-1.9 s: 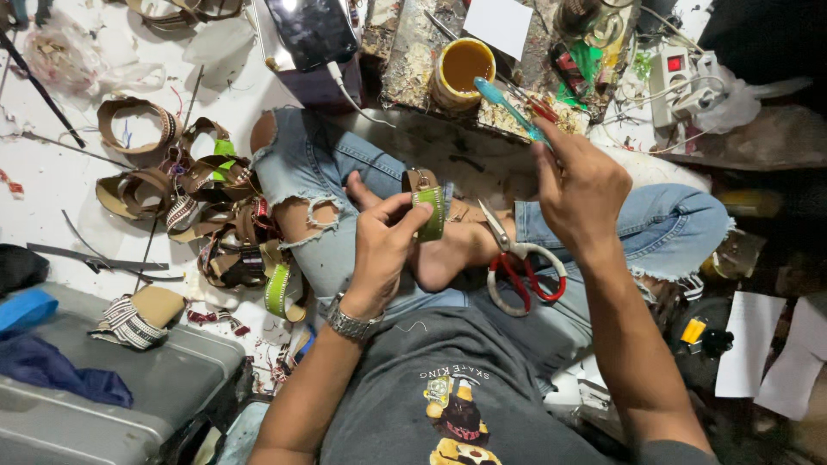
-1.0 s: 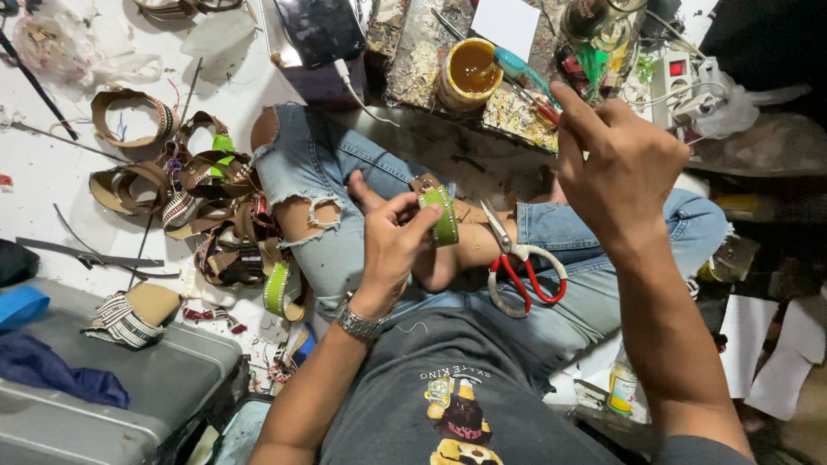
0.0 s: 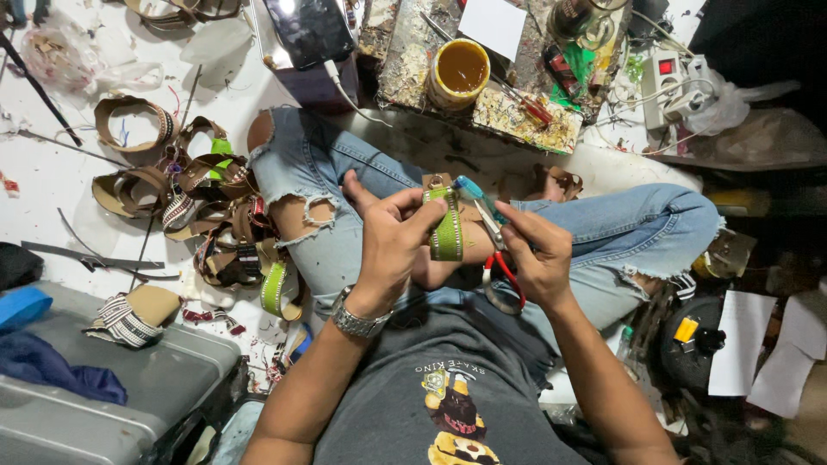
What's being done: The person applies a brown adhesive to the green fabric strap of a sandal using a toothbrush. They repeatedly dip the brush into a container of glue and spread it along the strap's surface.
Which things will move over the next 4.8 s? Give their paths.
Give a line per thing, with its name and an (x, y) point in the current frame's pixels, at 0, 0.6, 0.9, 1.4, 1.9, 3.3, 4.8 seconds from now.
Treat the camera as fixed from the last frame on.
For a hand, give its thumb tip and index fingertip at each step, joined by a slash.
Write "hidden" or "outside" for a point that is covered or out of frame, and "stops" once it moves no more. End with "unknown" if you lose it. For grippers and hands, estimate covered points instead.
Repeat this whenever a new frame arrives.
teal toothbrush: (488, 211) (498, 224) (496, 225) (500, 217) (501, 229) (504, 243) (502, 158)
right hand: (502, 228)/(497, 204) (512, 240)/(506, 221) (513, 241)/(505, 224) (525, 230)/(518, 216) (531, 240)/(519, 225) (526, 255)/(515, 240) (514, 189)/(504, 168)

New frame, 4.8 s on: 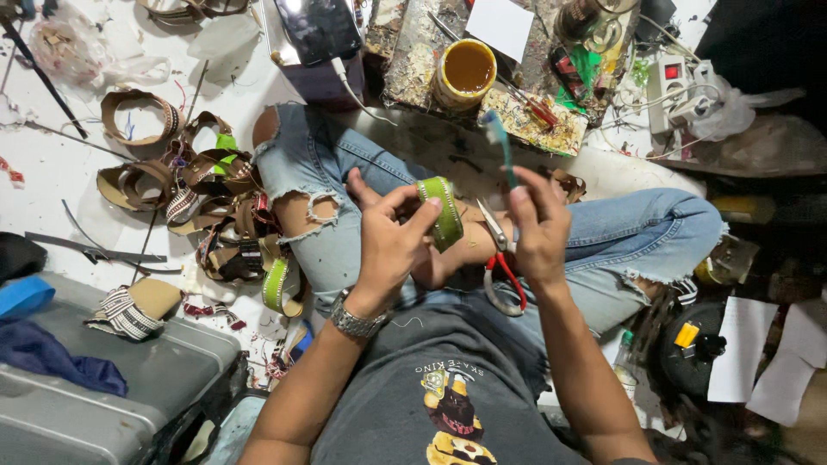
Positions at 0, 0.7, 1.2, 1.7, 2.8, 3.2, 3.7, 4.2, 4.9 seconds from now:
green and brown strap: (443, 213) (434, 197) (434, 200) (443, 209) (441, 208) (445, 212) stops
teal toothbrush: (507, 158) (507, 86) (517, 139) (489, 211) (506, 225) (508, 217) (504, 223) (507, 241) (504, 247)
right hand: (518, 189)/(508, 168) (525, 102)/(521, 98) (535, 166)/(525, 147) (505, 231)/(498, 211) (531, 243)/(521, 229) (530, 234)/(521, 218) (538, 235)/(526, 224) (529, 256)/(519, 241) (533, 258)/(521, 246)

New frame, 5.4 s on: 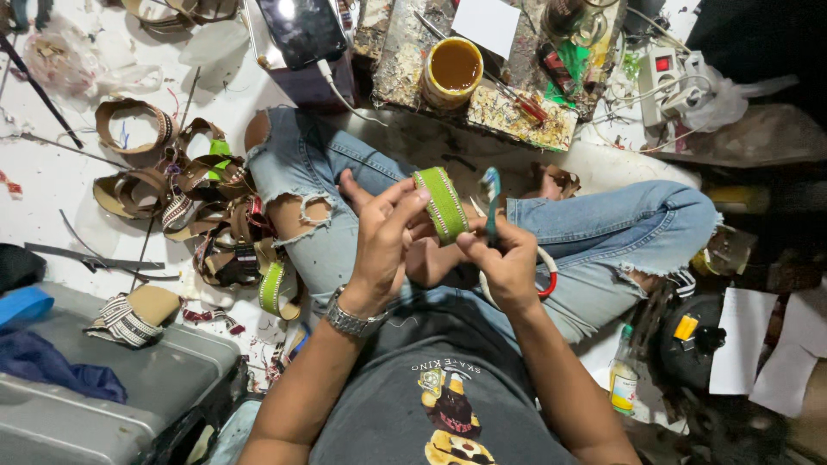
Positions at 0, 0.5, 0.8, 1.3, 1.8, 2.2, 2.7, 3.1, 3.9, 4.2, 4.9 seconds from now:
green and brown strap: (442, 204) (421, 193) (419, 191) (416, 191) (420, 195) stops
teal toothbrush: (491, 213) (504, 109) (491, 78) (502, 92) (494, 180) (489, 207) (494, 218) (494, 221) (493, 222) (494, 210) (542, 194)
left hand: (431, 191)/(434, 179) (427, 195)/(420, 183) (420, 195)/(416, 184) (416, 191)/(411, 179) (421, 188)/(416, 176) (427, 192)/(423, 180) (428, 194)/(425, 182) (427, 192)/(424, 181) (428, 192)/(424, 181) (429, 191)/(426, 186) (420, 190)/(418, 174)
right hand: (462, 237)/(465, 224) (527, 147)/(520, 124) (516, 102)/(504, 86) (530, 119)/(517, 104) (518, 205)/(508, 183) (505, 225)/(498, 208) (524, 229)/(516, 219) (519, 235)/(509, 221) (524, 234)/(511, 223) (522, 226)/(512, 212) (558, 212)/(544, 195)

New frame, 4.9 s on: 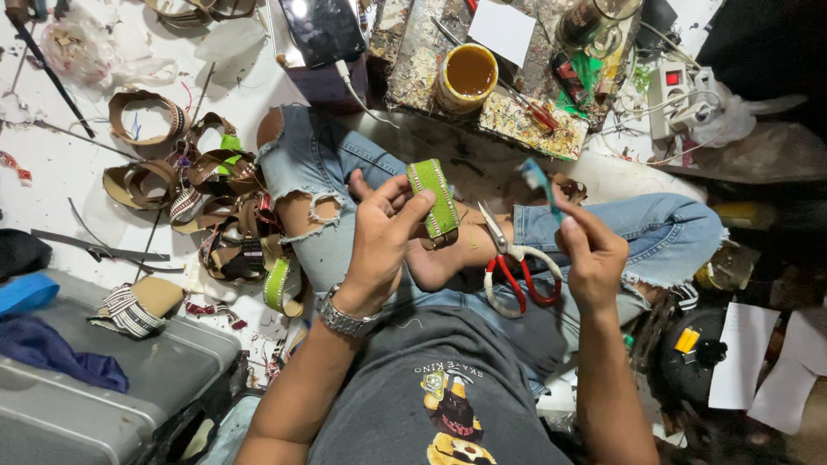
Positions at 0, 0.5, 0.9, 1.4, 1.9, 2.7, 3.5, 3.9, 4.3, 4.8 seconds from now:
green and brown strap: (435, 200) (428, 190) (424, 188) (422, 185) (429, 193) (430, 194) (438, 199) (459, 209) (462, 207) (460, 199)
teal toothbrush: (552, 201) (516, 116) (502, 93) (519, 134) (490, 214) (495, 219) (481, 196) (509, 207) (514, 214) (521, 205)
left hand: (432, 192)/(431, 176) (440, 203)/(420, 165) (435, 201)/(414, 164) (430, 193)/(417, 168) (439, 196)/(429, 174) (439, 199)/(427, 173) (431, 206)/(433, 180) (468, 242)/(471, 216) (468, 229)/(468, 210) (489, 224)/(461, 189)
right hand: (568, 219)/(554, 202) (533, 139)/(528, 124) (525, 116)/(519, 108) (541, 159)/(533, 144) (511, 230)/(502, 211) (526, 233)/(516, 219) (462, 241)/(473, 198) (473, 240)/(494, 205) (477, 253)/(503, 216) (476, 239)/(509, 204)

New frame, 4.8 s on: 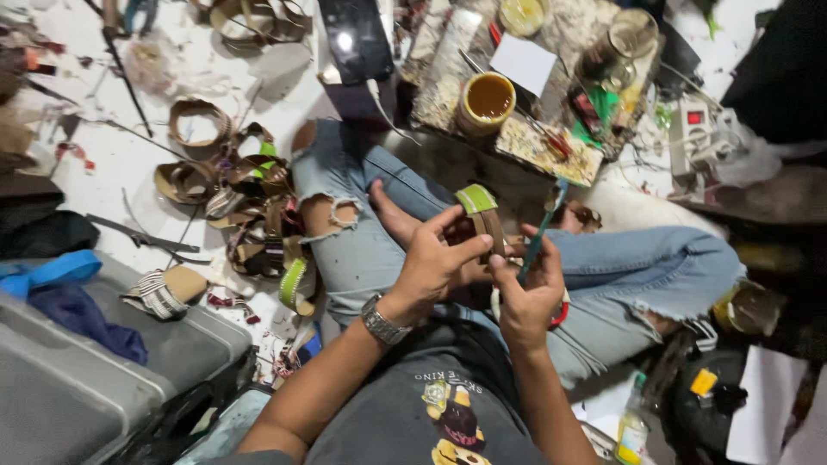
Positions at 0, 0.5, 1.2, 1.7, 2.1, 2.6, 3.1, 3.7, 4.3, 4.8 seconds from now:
green and brown strap: (483, 217) (476, 211) (454, 201) (445, 199) (458, 205) (450, 206) (460, 200) (472, 220) (480, 226) (478, 227)
teal toothbrush: (541, 230) (530, 233) (545, 133) (537, 118) (538, 112) (562, 125) (551, 152) (534, 247) stops
left hand: (507, 239)/(485, 207) (492, 224)/(480, 212) (458, 217)/(455, 219) (446, 217)/(447, 218) (457, 219)/(458, 221) (451, 216)/(452, 223) (458, 207)/(459, 210) (469, 216)/(465, 227) (482, 220)/(479, 231) (480, 220)/(477, 233)
right hand: (495, 257)/(530, 228) (504, 258)/(529, 230) (562, 160)/(557, 140) (558, 141)/(548, 134) (556, 136)/(548, 119) (586, 156)/(573, 134) (568, 185)/(559, 160) (543, 265)/(540, 248) stops

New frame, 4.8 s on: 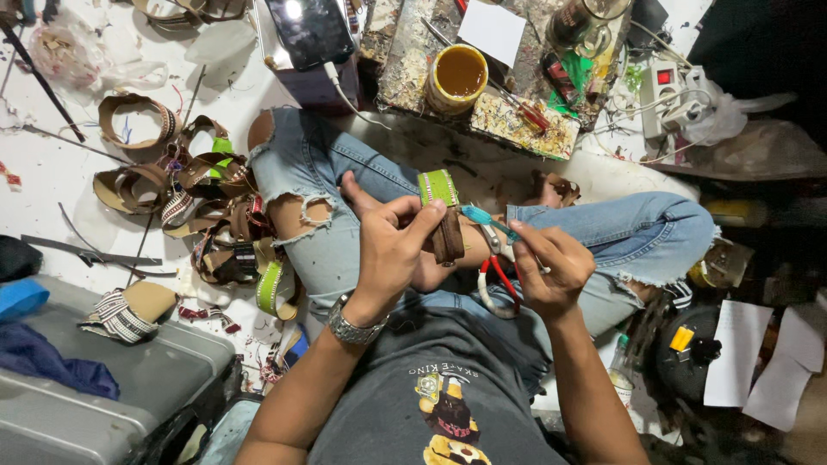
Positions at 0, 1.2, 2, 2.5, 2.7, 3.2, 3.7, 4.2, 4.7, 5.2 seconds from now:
teal toothbrush: (499, 227) (493, 224) (494, 231) (492, 233) (488, 231) (489, 218) (491, 222) (494, 227) (492, 231) (496, 244)
left hand: (443, 204)/(442, 217) (434, 199)/(433, 212) (430, 195)/(428, 212) (429, 197)/(427, 212) (430, 198)/(425, 215) (430, 200)/(429, 213) (436, 202)/(435, 214) (439, 205)/(435, 220) (437, 203)/(432, 220) (429, 200)/(432, 210)

